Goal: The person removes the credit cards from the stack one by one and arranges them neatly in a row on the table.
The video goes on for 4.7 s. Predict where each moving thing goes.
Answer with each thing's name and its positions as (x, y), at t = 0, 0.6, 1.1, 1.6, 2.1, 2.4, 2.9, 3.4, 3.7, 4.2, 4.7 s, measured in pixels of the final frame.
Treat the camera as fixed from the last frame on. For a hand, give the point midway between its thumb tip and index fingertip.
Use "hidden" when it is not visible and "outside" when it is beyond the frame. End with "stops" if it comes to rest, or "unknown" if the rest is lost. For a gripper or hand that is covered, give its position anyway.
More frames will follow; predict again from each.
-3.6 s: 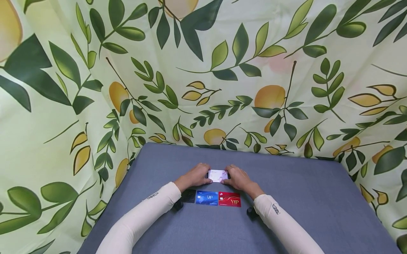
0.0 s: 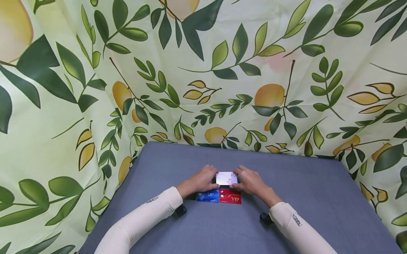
white and pink floral card: (226, 178) (230, 180) (231, 182) (233, 183) (235, 184) (236, 185) (238, 188) (240, 189) (242, 190) (243, 192) (245, 192)
left hand: (222, 182) (225, 183) (226, 185) (228, 186) (229, 187) (230, 188) (233, 191) (235, 192) (236, 193) (238, 195) (240, 195)
right hand: (234, 182) (237, 184) (239, 186) (241, 188) (243, 189) (244, 190) (247, 193) (249, 194) (250, 195) (252, 196) (253, 196)

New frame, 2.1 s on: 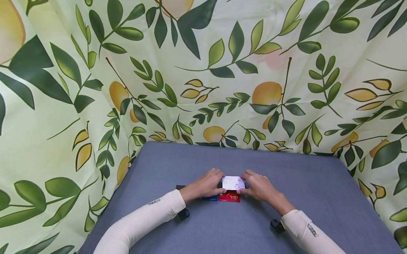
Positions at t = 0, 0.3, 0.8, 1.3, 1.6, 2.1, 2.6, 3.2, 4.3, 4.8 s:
white and pink floral card: (233, 183) (234, 184) (237, 187) (238, 188) (240, 188) (242, 190) (244, 190) (247, 191) (251, 193) (252, 193)
left hand: (228, 186) (229, 187) (231, 189) (233, 190) (234, 191) (237, 193) (238, 194) (241, 195) (246, 196) (247, 196)
right hand: (241, 187) (243, 188) (246, 191) (247, 192) (248, 193) (250, 195) (252, 195) (255, 196) (260, 197) (261, 197)

